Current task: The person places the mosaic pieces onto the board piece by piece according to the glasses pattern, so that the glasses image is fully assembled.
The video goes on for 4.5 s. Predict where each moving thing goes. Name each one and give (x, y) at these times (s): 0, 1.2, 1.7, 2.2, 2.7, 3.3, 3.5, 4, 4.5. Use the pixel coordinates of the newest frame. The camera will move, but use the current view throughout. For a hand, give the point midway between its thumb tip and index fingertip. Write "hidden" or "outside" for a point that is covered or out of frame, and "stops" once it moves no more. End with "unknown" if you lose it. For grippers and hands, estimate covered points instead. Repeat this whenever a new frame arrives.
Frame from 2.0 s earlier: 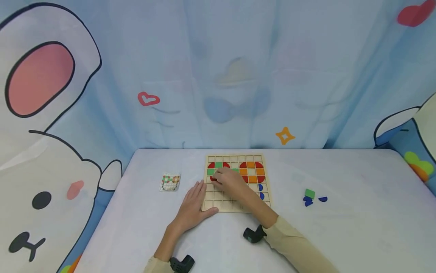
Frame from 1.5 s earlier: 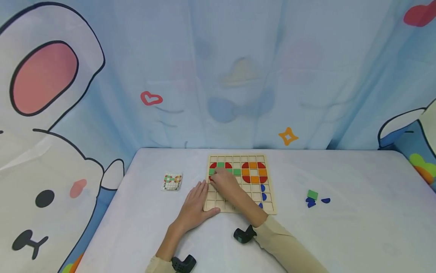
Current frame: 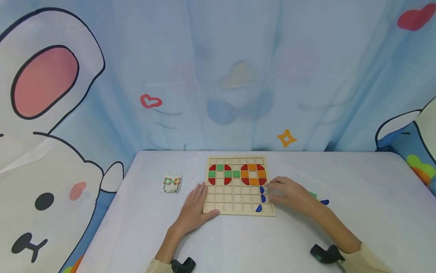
green square piece: (313, 195) (319, 180) (318, 180) (307, 176) (242, 172) (221, 180) (220, 182) (220, 183) hidden
right hand: (277, 190) (325, 183) (325, 183) (314, 176) (252, 173) (231, 180) (230, 182) stops

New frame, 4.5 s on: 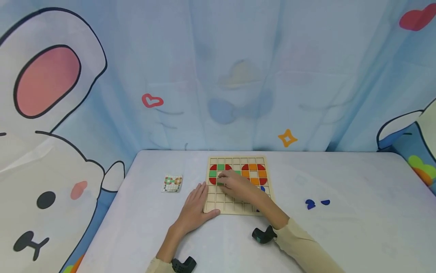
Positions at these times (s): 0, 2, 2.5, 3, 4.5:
blue semicircle piece: hidden (325, 201) (319, 195) (268, 192) hidden
right hand: (231, 184) (333, 202) (326, 196) (280, 195) (226, 190)

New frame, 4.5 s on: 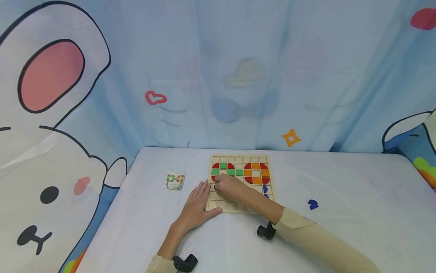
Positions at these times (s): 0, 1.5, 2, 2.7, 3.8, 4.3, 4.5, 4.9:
blue semicircle piece: (312, 202) (312, 202) (312, 202) (312, 186) (311, 186) (257, 185) (226, 198) (215, 197)
right hand: (228, 189) (312, 189) (318, 197) (321, 187) (318, 188) (266, 189) (238, 198) (226, 199)

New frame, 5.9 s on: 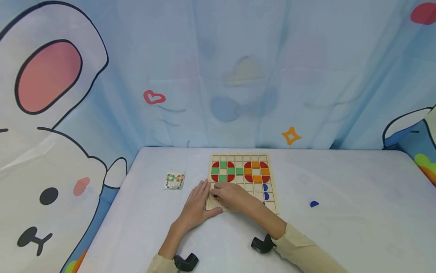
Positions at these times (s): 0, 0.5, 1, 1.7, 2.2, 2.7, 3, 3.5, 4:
right hand: (226, 196) (229, 199) (250, 200) (306, 203) (315, 203) (315, 200) (316, 201) (316, 201) (319, 199)

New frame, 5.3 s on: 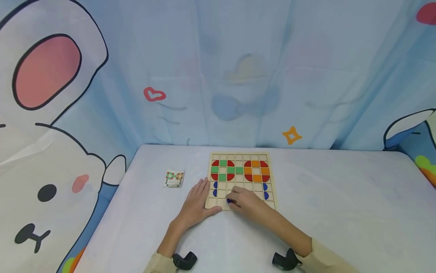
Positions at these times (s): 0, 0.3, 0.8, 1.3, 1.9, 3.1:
blue semicircle piece: (230, 201) (222, 203) stops

